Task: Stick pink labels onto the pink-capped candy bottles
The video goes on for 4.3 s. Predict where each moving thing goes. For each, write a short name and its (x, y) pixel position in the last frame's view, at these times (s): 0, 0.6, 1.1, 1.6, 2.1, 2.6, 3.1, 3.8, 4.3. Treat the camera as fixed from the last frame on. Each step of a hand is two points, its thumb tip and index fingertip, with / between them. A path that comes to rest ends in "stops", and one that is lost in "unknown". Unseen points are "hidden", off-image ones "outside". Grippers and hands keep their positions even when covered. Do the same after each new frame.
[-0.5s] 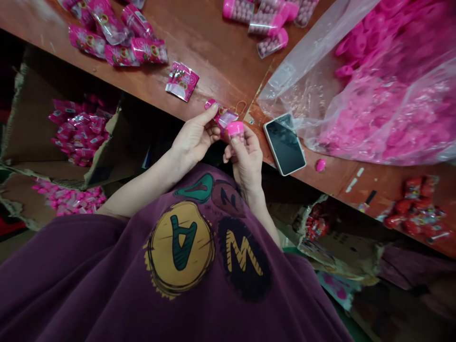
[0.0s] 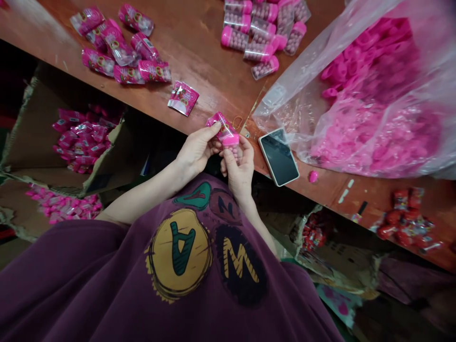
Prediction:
pink printed label sleeve: hidden hidden hidden (214, 133) (216, 127) (216, 130) (220, 128) (211, 106) (210, 112)
left hand: (224, 117)/(220, 129) (239, 131)/(233, 140) (234, 133)/(221, 156) (103, 133)/(116, 136) (210, 127)/(212, 129) (208, 132)/(213, 125) (226, 117)/(217, 136) (212, 94)/(204, 118) (204, 118)/(212, 110)
right hand: (227, 145)/(237, 136) (226, 151)/(238, 133) (226, 145)/(228, 134) (213, 149)/(208, 140) (212, 137)/(214, 141) (215, 136)/(216, 141) (230, 136)/(222, 129) (223, 103)/(221, 96) outside

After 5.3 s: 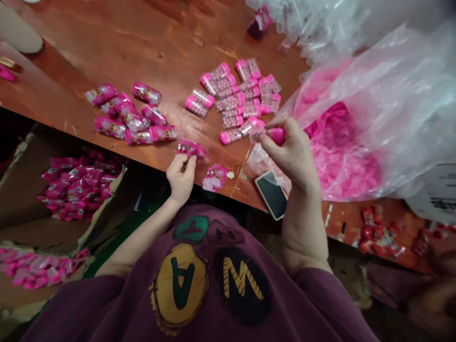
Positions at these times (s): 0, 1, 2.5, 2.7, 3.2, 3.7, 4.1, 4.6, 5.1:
pink printed label sleeve: (190, 149) (214, 168) (220, 173) (220, 169) (222, 167) (221, 170) (220, 181) hidden hidden
pink-capped candy bottle: (269, 136) (234, 191) (228, 185) (227, 190) (230, 185) (226, 186) (223, 189) hidden hidden
left hand: (196, 157)/(193, 169) (212, 161)/(207, 174) (232, 173)/(222, 190) (234, 174)/(225, 188) (238, 175)/(229, 188) (236, 175)/(229, 187) (232, 187)/(224, 202) (50, 195)/(95, 184) (216, 170)/(211, 181)
right hand: (254, 133)/(258, 129) (233, 190)/(231, 183) (226, 191)/(229, 172) (228, 191)/(229, 174) (231, 189)/(228, 173) (231, 193)/(231, 179) (227, 194)/(223, 178) (209, 193)/(208, 184) (218, 189)/(216, 192)

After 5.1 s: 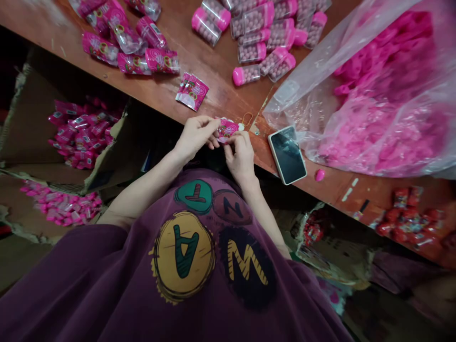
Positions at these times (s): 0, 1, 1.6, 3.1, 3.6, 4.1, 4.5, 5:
pink printed label sleeve: (226, 130) (230, 125) (236, 124) (202, 97) (216, 97) (217, 104) (216, 100) (214, 104)
pink-capped candy bottle: (247, 74) (247, 74) (247, 74) (244, 101) (229, 128) (229, 131) (222, 125) (226, 130)
left hand: (225, 114)/(219, 129) (222, 117)/(224, 121) (237, 120)/(227, 129) (203, 94)/(199, 108) (222, 96)/(215, 119) (237, 111)/(223, 131) (233, 112)/(221, 129) (227, 111)/(218, 130)
right hand: (227, 143)/(224, 146) (228, 138)/(226, 141) (252, 137)/(246, 135) (247, 94)/(239, 98) (237, 123)/(228, 130) (231, 131)/(237, 118) (226, 133)/(230, 119) (225, 139)/(234, 119)

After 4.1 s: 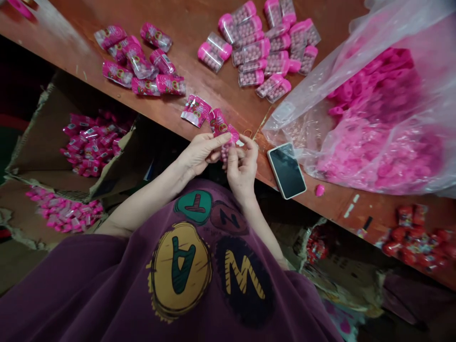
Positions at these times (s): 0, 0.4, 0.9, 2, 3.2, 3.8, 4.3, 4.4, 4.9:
pink printed label sleeve: (219, 122) (217, 118) (216, 121) (225, 134) hidden hidden hidden hidden hidden
pink printed label sleeve: hidden hidden hidden hidden (220, 138) (220, 138) (243, 127) (244, 129) (230, 122)
left hand: (237, 129)/(223, 146) (233, 129)/(222, 144) (228, 128)/(218, 145) (237, 137)/(228, 153) (165, 135)/(169, 140) (212, 147)/(215, 142) (245, 137)/(234, 145) (249, 137)/(235, 145) (243, 120)/(227, 136)
right hand: (231, 147)/(237, 134) (226, 148)/(230, 134) (225, 153)/(234, 134) (229, 153)/(236, 136) (220, 157)/(216, 147) (231, 133)/(228, 130) (251, 131)/(255, 118) (251, 132)/(256, 121) (241, 123)/(236, 118)

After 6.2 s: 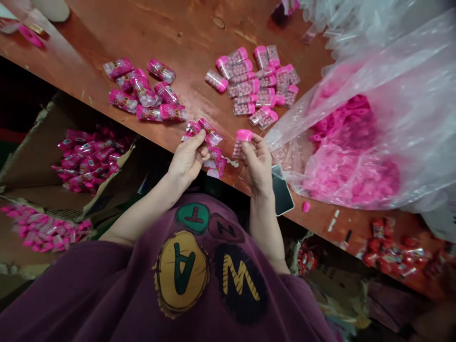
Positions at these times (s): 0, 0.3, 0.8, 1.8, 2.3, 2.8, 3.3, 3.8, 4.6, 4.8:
pink printed label sleeve: (209, 133) (225, 145) (237, 154) (234, 165) (166, 148) hidden hidden hidden hidden hidden
pink-capped candy bottle: (242, 143) (243, 168) (238, 175) (233, 171) (165, 146) hidden hidden hidden hidden hidden
pink printed label sleeve: hidden hidden hidden hidden (216, 163) (216, 164) (232, 171) (241, 162) (222, 148) (224, 143)
pink-capped candy bottle: (259, 115) (259, 115) (259, 115) (259, 115) (259, 115) (259, 115) (259, 115) (259, 115) (256, 118) (252, 149)
left hand: (209, 127)/(201, 143) (228, 137)/(220, 155) (249, 161)/(238, 172) (241, 171)/(232, 186) (163, 147)/(169, 162) (209, 164)/(210, 161) (235, 168)/(222, 180) (249, 166)/(235, 173) (220, 143)/(210, 153) (222, 140)/(212, 149)
right hand: (243, 141)/(245, 134) (247, 165)/(246, 159) (240, 175)/(245, 164) (238, 178)/(238, 163) (226, 177)/(229, 162) (219, 177)/(215, 173) (235, 179)/(236, 169) (243, 163)/(244, 158) (251, 123)/(260, 110) (251, 147)/(257, 134)

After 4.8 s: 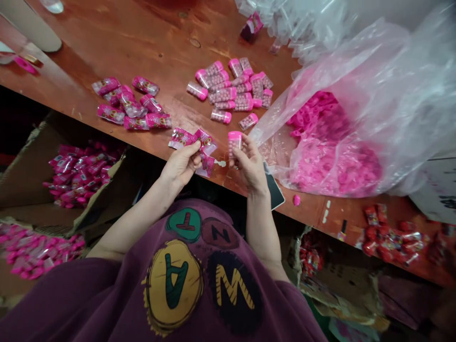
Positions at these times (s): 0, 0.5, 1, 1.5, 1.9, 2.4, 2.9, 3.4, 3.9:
pink printed label sleeve: (204, 142) (211, 155) (217, 162) (214, 165) (219, 165) (217, 164) (216, 167) (217, 169) (217, 172)
pink-capped candy bottle: (234, 147) (237, 175) (230, 179) (220, 180) (223, 182) stops
left hand: (205, 140)/(195, 149) (209, 151)/(203, 158) (215, 158)/(208, 167) (216, 159)/(211, 172) (218, 160)/(213, 174) (221, 165)/(214, 174) (227, 172)/(219, 180) (232, 173)/(222, 185) (231, 173)/(219, 187)
right hand: (232, 145)/(238, 133) (248, 169)/(231, 166) (224, 183)/(233, 170) (216, 188)/(223, 174) (216, 188)/(226, 175) (217, 187)/(229, 173) (219, 188)/(227, 171) (225, 188)/(230, 169) (223, 190)/(229, 170)

